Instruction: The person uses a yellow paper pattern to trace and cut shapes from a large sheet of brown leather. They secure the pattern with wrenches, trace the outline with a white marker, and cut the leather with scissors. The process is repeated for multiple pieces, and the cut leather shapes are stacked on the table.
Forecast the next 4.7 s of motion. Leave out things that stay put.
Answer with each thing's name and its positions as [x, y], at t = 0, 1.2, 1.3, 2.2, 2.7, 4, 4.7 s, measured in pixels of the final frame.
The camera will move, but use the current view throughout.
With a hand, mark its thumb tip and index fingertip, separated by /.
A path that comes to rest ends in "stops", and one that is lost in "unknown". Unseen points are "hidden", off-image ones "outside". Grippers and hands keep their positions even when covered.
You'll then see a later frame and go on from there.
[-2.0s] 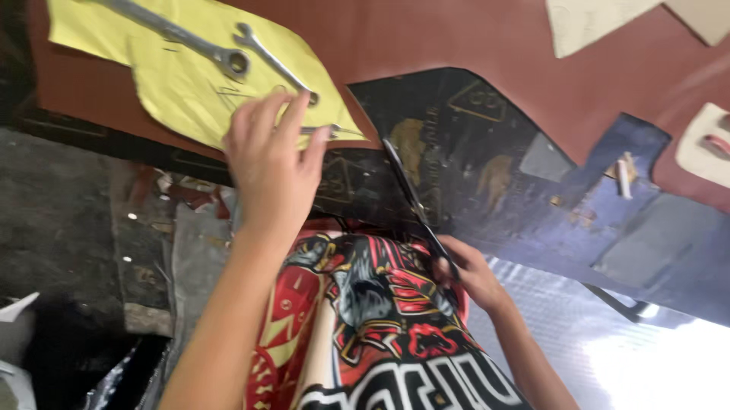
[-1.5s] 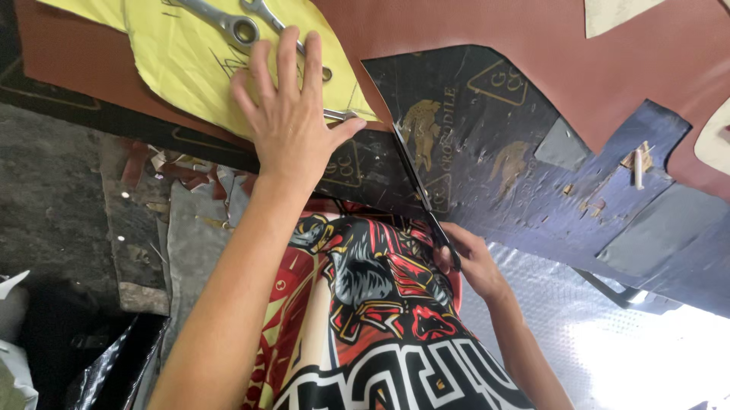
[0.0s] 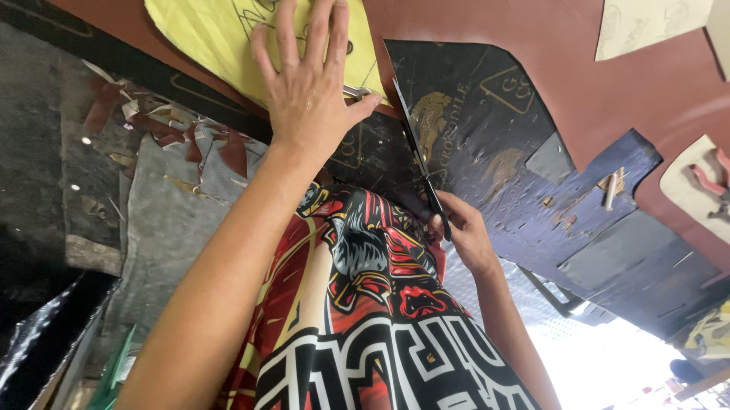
black-handled scissors: [420, 159] [406, 155] [407, 151] [416, 121] [426, 111] [436, 29] outside
left hand: [372, 101]/[336, 2] [364, 78]/outside [357, 64]/outside [372, 60]/outside [371, 59]/outside [354, 58]/outside [361, 76]/[375, 31]
right hand: [432, 218]/[425, 198] [412, 204]/[405, 186] [413, 204]/[406, 187] [420, 181]/[410, 165] [440, 167]/[428, 152] [473, 81]/[460, 65] outside

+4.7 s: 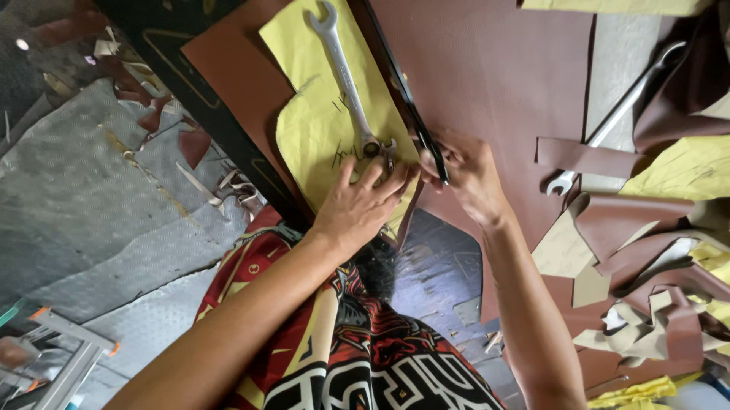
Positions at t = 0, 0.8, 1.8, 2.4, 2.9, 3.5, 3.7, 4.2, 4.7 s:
black-handled scissors: [408, 102] [499, 181] [348, 234] [351, 237] [350, 236] [341, 240] [341, 242] [333, 251] [319, 246]
brown leather offcut: hidden hidden [278, 88] [284, 99] [285, 105] [284, 114] [287, 118] [286, 128] [292, 140]
left hand: [382, 206]/[406, 182] [364, 198]/[391, 181] [289, 156]/[282, 138] [278, 143]/[269, 132] [284, 148]/[270, 132] [285, 157]/[272, 144] [284, 162]/[271, 153] [286, 171]/[273, 160] [281, 177]/[274, 165]
right hand: [423, 150]/[416, 135] [488, 257]/[465, 224] [365, 280]/[356, 264] [374, 282]/[362, 262] [371, 283]/[360, 255] [360, 284]/[352, 260] [359, 288]/[351, 266] [343, 297]/[334, 274] [318, 296]/[318, 269]

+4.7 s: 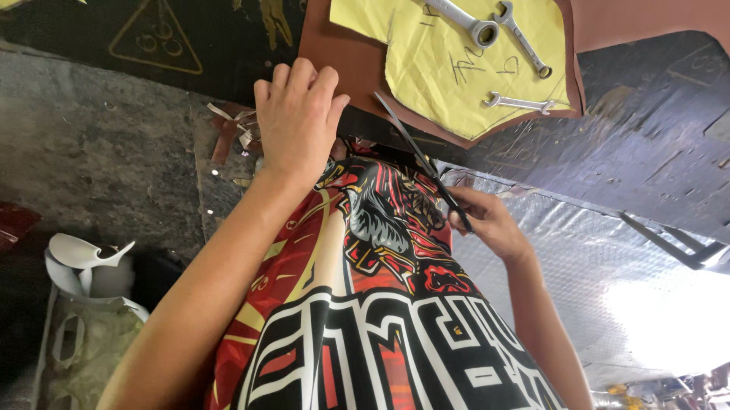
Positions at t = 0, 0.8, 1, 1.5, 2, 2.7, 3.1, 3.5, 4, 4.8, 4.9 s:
black-handled scissors: [429, 167] [385, 169] [378, 169] [375, 163] [399, 162] [455, 140] [461, 130] [442, 118] [419, 111] [407, 150] [427, 144]
brown leather offcut: [342, 63] [339, 78] [338, 77] [335, 76] [342, 77] [342, 71] [339, 76] [335, 81] [328, 89] [150, 157] [130, 150]
left hand: [345, 99]/[330, 87] [343, 110]/[334, 103] [343, 112]/[335, 101] [341, 112]/[332, 103] [344, 113]/[336, 103] [332, 106]/[332, 97] [327, 116]/[330, 99] [329, 125]/[332, 107] [328, 131]/[327, 115] [186, 180]/[169, 172] [166, 185]/[145, 171]
right hand: [449, 216]/[440, 192] [392, 232]/[386, 211] [381, 232]/[373, 212] [376, 228]/[366, 210] [410, 227]/[403, 203] [494, 190]/[477, 159] [516, 175]/[488, 144] [494, 163]/[472, 137] [472, 157]/[455, 134] [440, 185]/[426, 161] [447, 179]/[438, 163]

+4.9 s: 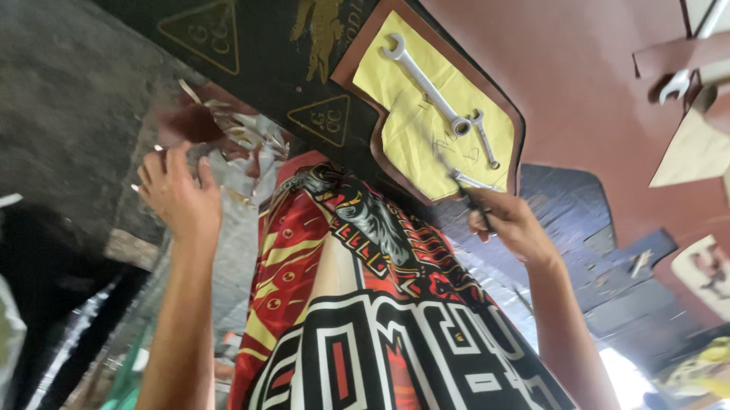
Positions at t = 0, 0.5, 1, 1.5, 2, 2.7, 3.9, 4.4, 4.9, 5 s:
black-handled scissors: [456, 182] [543, 214] [515, 155] [509, 161] [479, 178] [379, 179] [424, 176] [431, 173] [435, 173] [438, 174]
large ratchet wrench: [425, 83] [392, 121] [350, 144] [400, 20] outside stops
left hand: [209, 161]/[195, 144] [394, 142]/[410, 129] [350, 146]/[354, 141] [399, 33]/[412, 22] [463, 157]/[470, 171] [489, 158]/[500, 175] [494, 151]/[508, 165] [498, 149]/[512, 164] stops
right hand: [469, 215]/[460, 200] [510, 242]/[515, 233] [481, 192]/[499, 185] [468, 192]/[492, 185] [448, 199]/[446, 193] [350, 214]/[350, 194] [413, 190]/[401, 171] [418, 188]/[407, 171] [421, 183]/[414, 169] [421, 184]/[416, 170]

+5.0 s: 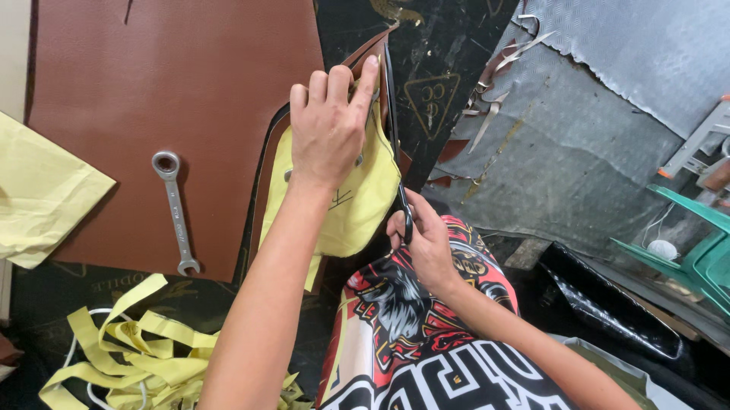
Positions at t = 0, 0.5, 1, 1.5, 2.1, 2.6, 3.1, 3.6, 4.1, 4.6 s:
black-handled scissors: [398, 157] [397, 145] [506, 165] [537, 171] [478, 71] [400, 30] [402, 135] [386, 161] [384, 153] [388, 153]
small wrench: [394, 151] [394, 151] [394, 151] [320, 137] [342, 238] [347, 241] [246, 243] hidden hidden hidden
left hand: [353, 98]/[368, 54] [353, 97]/[367, 53] [347, 100]/[359, 59] [351, 174]/[343, 140] [335, 259]/[328, 248] [337, 257]/[334, 257] [282, 254]/[271, 257] [323, 228]/[310, 239] [326, 223]/[314, 232] [326, 220]/[314, 230]
right hand: [397, 215]/[392, 188] [401, 206]/[397, 179] [496, 207]/[486, 203] [543, 201]/[514, 199] [503, 137]/[503, 111] [472, 68]/[457, 40] [477, 129]/[446, 122] [442, 163]/[426, 143] [442, 158]/[427, 136] [445, 161]/[429, 138]

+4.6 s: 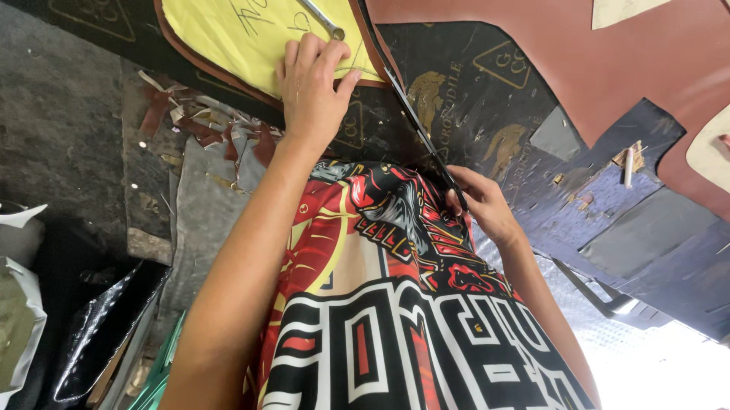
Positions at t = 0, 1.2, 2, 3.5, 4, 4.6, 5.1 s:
black-handled scissors: [424, 139] [418, 141] [401, 126] [562, 118] [590, 85] [592, 69] [592, 69]
medium wrench: [319, 15] [319, 15] [319, 15] [319, 15] [317, 33] outside outside
yellow paper pattern: [260, 32] [260, 32] [260, 32] [260, 32] [260, 32] [260, 32] [207, 3]
white marker: [628, 166] [628, 166] [628, 166] [628, 166] [628, 166] [628, 166] [614, 135]
left hand: [358, 75]/[345, 58] [358, 79]/[345, 62] [362, 81]/[350, 64] [283, 52]/[283, 34] [318, 34]/[323, 30] outside outside
right hand: [451, 193]/[444, 172] [448, 193]/[444, 170] [434, 183]/[430, 161] [518, 166]/[537, 149] [525, 140]/[556, 122] [498, 158]/[546, 143] [602, 143]/[608, 143]

